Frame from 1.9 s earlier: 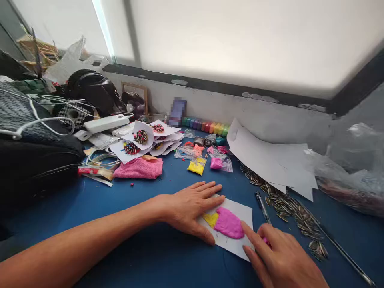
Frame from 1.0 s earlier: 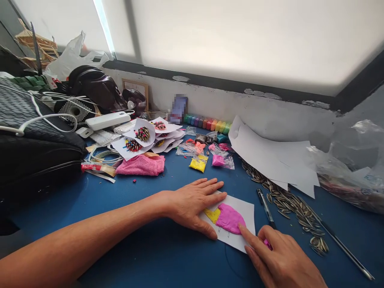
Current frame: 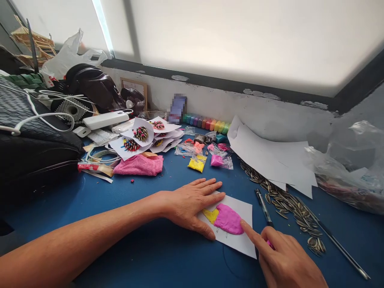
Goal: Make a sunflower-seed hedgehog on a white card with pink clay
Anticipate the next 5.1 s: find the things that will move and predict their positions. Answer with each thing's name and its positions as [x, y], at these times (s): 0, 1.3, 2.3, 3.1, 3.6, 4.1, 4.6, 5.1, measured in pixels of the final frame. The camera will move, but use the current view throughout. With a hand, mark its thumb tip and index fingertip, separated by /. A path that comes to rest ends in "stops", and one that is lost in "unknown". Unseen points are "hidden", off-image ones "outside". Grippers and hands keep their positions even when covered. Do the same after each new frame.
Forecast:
small lump of pink clay: [269, 243] [251, 241] [246, 239] [257, 230] [262, 225] [270, 212] [249, 210] [264, 215]
right hand: [258, 246]/[240, 221] [234, 254]/[224, 229] [226, 254]/[220, 226] [237, 237]/[233, 214] [239, 228]/[233, 206] [252, 214]/[241, 200] [248, 216]/[225, 207] [256, 212]/[252, 209]

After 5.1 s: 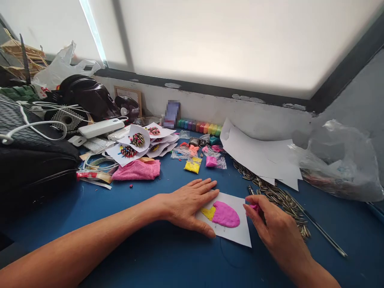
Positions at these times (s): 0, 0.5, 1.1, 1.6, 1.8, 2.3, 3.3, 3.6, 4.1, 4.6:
small bag of pink clay: [214, 162] [214, 162] [214, 162] [214, 162] [214, 162] [217, 159] [230, 202] [230, 202] [231, 205] [227, 197]
small bag of yellow clay: [193, 166] [193, 166] [196, 163] [195, 157] [192, 164] [189, 162] stops
small lump of pink clay: [254, 207] hidden hidden [247, 206] hidden hidden hidden hidden hidden [249, 200]
left hand: [215, 239]/[222, 192] [197, 169]/[202, 162] [192, 167]/[195, 169] [190, 163]/[195, 161] [197, 164]/[205, 163] [216, 165]/[221, 151] [226, 207]/[240, 199] [228, 210]/[241, 200] [228, 211]/[241, 207] [226, 205]/[234, 196]
right hand: [247, 205]/[244, 203] [251, 203]/[241, 191] [250, 207]/[241, 200] [249, 210]/[240, 198] [250, 209]/[241, 199] [252, 205]/[250, 214] [244, 205]/[240, 210] [247, 203]/[239, 210] [247, 205]/[245, 214] [251, 205]/[247, 202]

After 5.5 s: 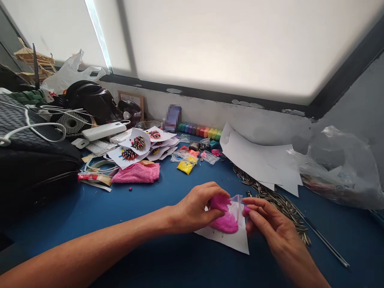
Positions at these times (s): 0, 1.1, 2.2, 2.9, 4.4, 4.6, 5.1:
small bag of pink clay: [224, 204] [229, 218] [224, 213] [227, 209] [226, 208] [224, 213] [224, 211]
left hand: [222, 212]/[230, 202] [235, 228]/[240, 220] [229, 224]/[233, 213] [232, 222]/[238, 203] [240, 210]/[234, 217] [241, 208]/[233, 216] [241, 210]/[230, 213]
right hand: [249, 206]/[242, 206] [238, 213]/[234, 220] [238, 220]/[233, 217] [240, 216]/[237, 221] [239, 222]/[234, 208] [232, 220]/[232, 235] [237, 220]/[245, 252]

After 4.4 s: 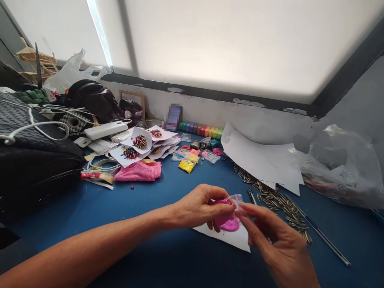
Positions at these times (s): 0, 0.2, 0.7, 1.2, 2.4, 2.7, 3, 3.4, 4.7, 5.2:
small bag of pink clay: [228, 206] [226, 211] [226, 209] [221, 209] [197, 165] [197, 165] [197, 165] [204, 161] [213, 171] [213, 171]
left hand: [241, 207]/[235, 215] [243, 205]/[235, 214] [243, 207]/[232, 211] [232, 220]/[232, 217] [208, 190]/[215, 183] [207, 191]/[213, 184] [205, 184]/[212, 182] [202, 170]/[208, 169] [184, 157]/[190, 154] [208, 159]/[207, 154]
right hand: [240, 220]/[236, 206] [234, 218]/[234, 232] [239, 218]/[247, 249] [253, 206]/[248, 228] [251, 213]/[251, 220] stops

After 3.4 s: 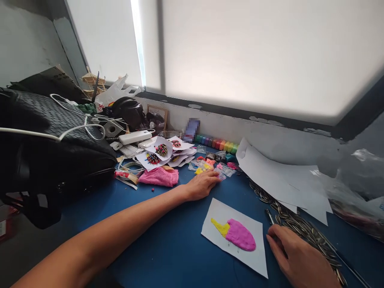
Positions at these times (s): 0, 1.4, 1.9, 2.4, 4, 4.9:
small bag of pink clay: [218, 174] [234, 177] stops
small bag of black clay: [220, 157] [220, 157] [220, 157] hidden hidden [241, 205]
left hand: [216, 183]/[222, 182] [199, 168]/[205, 165] [222, 173]/[221, 168] [225, 160]/[223, 156] [230, 160]/[229, 155] [252, 198]/[238, 191]

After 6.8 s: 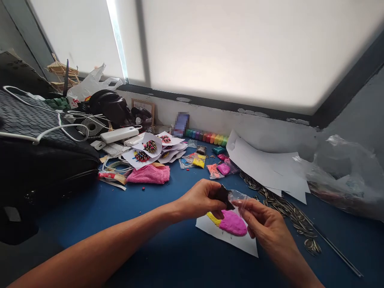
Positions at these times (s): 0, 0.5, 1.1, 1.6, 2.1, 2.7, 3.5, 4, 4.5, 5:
small bag of black clay: [229, 198] [226, 202] [228, 201] [212, 199] [210, 211] [208, 212] [214, 204] [214, 202] stops
pinch of black clay: hidden hidden hidden [243, 200] hidden hidden hidden hidden [234, 213] [233, 215]
left hand: [232, 210]/[231, 205] [235, 213]/[225, 205] [242, 209]/[229, 207] [220, 206]/[231, 191] [240, 212]/[234, 224] [236, 199]/[227, 213] [243, 217]/[234, 225] [242, 208]/[229, 226] [238, 212]/[231, 218] [240, 212]/[228, 218]
right hand: [236, 205]/[228, 205] [228, 212]/[221, 206] [232, 211]/[227, 212] [247, 203]/[241, 200] [233, 218]/[229, 217] [241, 210]/[247, 231] [229, 219]/[229, 215] [231, 217]/[226, 214] stops

